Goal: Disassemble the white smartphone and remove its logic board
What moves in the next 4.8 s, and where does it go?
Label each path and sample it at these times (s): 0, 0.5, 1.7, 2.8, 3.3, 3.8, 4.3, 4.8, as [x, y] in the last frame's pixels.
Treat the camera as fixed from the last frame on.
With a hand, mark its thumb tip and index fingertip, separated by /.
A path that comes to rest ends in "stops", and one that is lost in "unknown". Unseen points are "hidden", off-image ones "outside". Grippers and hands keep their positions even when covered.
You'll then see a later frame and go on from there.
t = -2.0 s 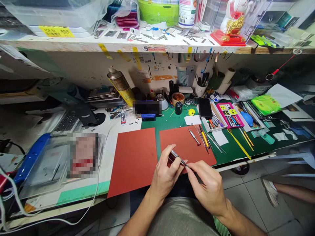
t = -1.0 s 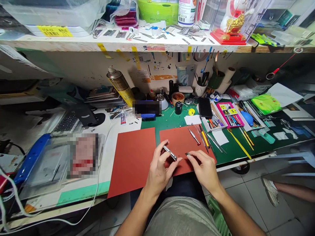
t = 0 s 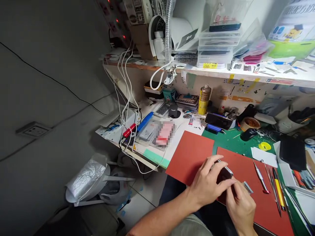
white smartphone body: [225, 173] [228, 179] [230, 179] [231, 179] [234, 179] [235, 179] [232, 179] [232, 178]
white-framed phone screen: [225, 172] [228, 178] [230, 178] [233, 177] [236, 178] [236, 178] [233, 177] [233, 177]
small metal razor blade: [248, 187] [249, 185] [242, 192] [243, 197] [237, 193] [233, 191] [233, 192] [245, 185]
left hand: [234, 182]/[228, 163] [231, 186]/[234, 180] [229, 185]/[240, 183] [226, 183]/[239, 182] [226, 182]/[240, 183] [228, 183]/[241, 183] [233, 186]/[239, 184] [234, 186]/[240, 183]
right hand: [227, 183]/[224, 179] [252, 188]/[251, 185] [248, 202]/[244, 192] [251, 206]/[246, 198] [246, 200]/[240, 194] [244, 200]/[238, 192] [242, 202]/[239, 192] [255, 189]/[248, 184]

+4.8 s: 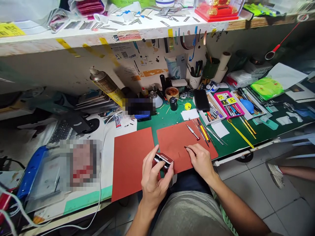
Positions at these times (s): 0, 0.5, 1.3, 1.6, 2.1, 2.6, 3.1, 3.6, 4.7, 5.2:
white smartphone body: [163, 162] [174, 173] [158, 172] [150, 167] [150, 169] [147, 171] [150, 180] [155, 187] [148, 186] [147, 183]
white-framed phone screen: [164, 159] [174, 172] [157, 172] [150, 166] [149, 168] [142, 170] [130, 172] [130, 161] [135, 168] [141, 163]
left hand: [170, 164]/[167, 162] [175, 185]/[180, 188] [136, 175]/[145, 156] [129, 160]/[148, 147] [122, 164]/[142, 148] [121, 162]/[137, 149] [131, 163]/[143, 154] [135, 168]/[154, 157] [140, 166]/[142, 162] [139, 166]/[140, 159]
right hand: [189, 148]/[186, 148] [178, 165]/[182, 174] [155, 182]/[167, 175] [150, 181]/[161, 174] [151, 185]/[159, 175] [149, 187]/[145, 177] [148, 171]/[132, 172] [133, 149]/[131, 148] [138, 173]/[132, 172] [149, 183]/[151, 186]

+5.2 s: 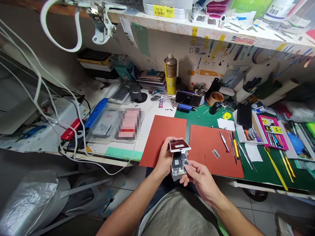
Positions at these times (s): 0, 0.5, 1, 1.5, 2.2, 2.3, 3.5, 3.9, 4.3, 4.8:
white smartphone body: [179, 164] [178, 148] stops
white-framed phone screen: [179, 145] [177, 138] [178, 142] [179, 133] [179, 133] [179, 133] [179, 132] [179, 131] [171, 122] [172, 133]
black phone battery: [177, 163] [175, 149] stops
left hand: [180, 147]/[177, 141] [169, 137]/[178, 132] [169, 140]/[178, 132] [170, 136]/[177, 133] [170, 136]/[178, 133] [170, 136]/[178, 133] [170, 135]/[177, 133] [171, 134]/[177, 132] [171, 128]/[172, 132] [175, 133]/[171, 136]
right hand: [186, 165]/[180, 168] [181, 150]/[179, 155] [182, 149]/[185, 154] [184, 136]/[185, 137] [185, 137]/[181, 135] [186, 136]/[182, 135] [183, 135]/[183, 136] [185, 139]/[186, 139] [186, 145]/[186, 147] [186, 132]/[174, 119]

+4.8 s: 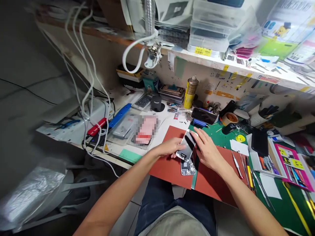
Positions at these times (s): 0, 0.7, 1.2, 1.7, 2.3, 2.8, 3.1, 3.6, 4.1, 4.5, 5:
white smartphone body: [188, 164] [188, 164] [188, 164] [188, 164] [188, 164] [188, 164] [187, 158] [185, 164] [187, 170] [188, 170] [190, 172]
white-framed phone screen: [186, 146] [179, 143] [160, 127] [145, 96] [145, 102] stops
black phone battery: [185, 164] [185, 164] [185, 164] [185, 164] [185, 164] [185, 164] [185, 157] [182, 163] [184, 169] [185, 170] [187, 171]
left hand: [190, 147]/[184, 149] [181, 141]/[181, 140] [167, 128]/[160, 121] [150, 99]/[146, 101] [152, 111]/[150, 111] [181, 166]/[180, 169] [181, 166]/[180, 170] [177, 151]/[192, 154] [180, 157]/[194, 160] [180, 157]/[195, 161] [184, 158]/[193, 158]
right hand: [199, 148]/[190, 133] [178, 151]/[184, 145] [187, 170]/[182, 169] [199, 182]/[194, 184] [203, 181]/[201, 185] [196, 167]/[194, 173] [193, 165]/[192, 178] [193, 176]/[188, 186] [200, 184]/[195, 178] [200, 181]/[196, 175] [200, 181]/[196, 176]

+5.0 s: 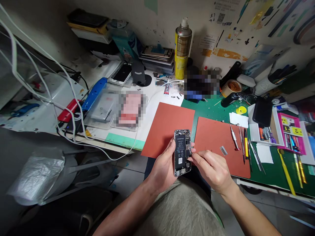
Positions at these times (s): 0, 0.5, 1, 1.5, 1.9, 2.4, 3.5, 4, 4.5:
white smartphone body: [183, 153] [183, 153] [184, 153] [184, 152] [185, 151] [192, 158] [192, 161] [193, 161] [190, 155]
black phone battery: [180, 151] [181, 152] [183, 152] [183, 151] [182, 149] [190, 159] [192, 161] [193, 161] [195, 163]
left hand: [175, 139]/[187, 138] [176, 138]/[188, 138] [182, 141]/[188, 140] [179, 139]/[188, 139] [177, 138]/[192, 139] [187, 147]/[195, 143] [192, 150]/[199, 146] [192, 150]/[199, 146] [186, 142]/[197, 142]
right hand: [194, 160]/[190, 156] [196, 161]/[190, 157] [196, 167]/[193, 168] [195, 170]/[193, 169] [199, 164]/[193, 160] [205, 155]/[199, 147] [204, 148]/[197, 147] [206, 147]/[201, 151] [198, 153]/[192, 152]

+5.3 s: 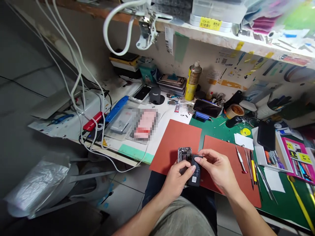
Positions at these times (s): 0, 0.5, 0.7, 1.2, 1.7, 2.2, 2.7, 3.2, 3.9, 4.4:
white smartphone body: [185, 163] [165, 161] [159, 164] [160, 167] [162, 169] [182, 170] [192, 165] [190, 162] stops
black phone battery: [195, 170] [187, 143] [176, 126] [174, 118] [172, 122] stops
left hand: [196, 166]/[193, 174] [163, 153]/[174, 154] [152, 155]/[166, 157] [152, 158]/[167, 156] [152, 160]/[164, 150] [171, 156]/[173, 144] [187, 163]/[190, 165] [185, 160]/[189, 163] [182, 162]/[186, 162] [182, 162]/[185, 163]
right hand: [195, 158]/[196, 156] [186, 132]/[188, 131] [173, 116]/[179, 118] [173, 124]/[171, 124] [171, 133]/[169, 132] [192, 181]/[183, 179] [199, 177]/[191, 178] [199, 178]/[190, 179] [197, 177]/[188, 177] [200, 177]/[189, 176]

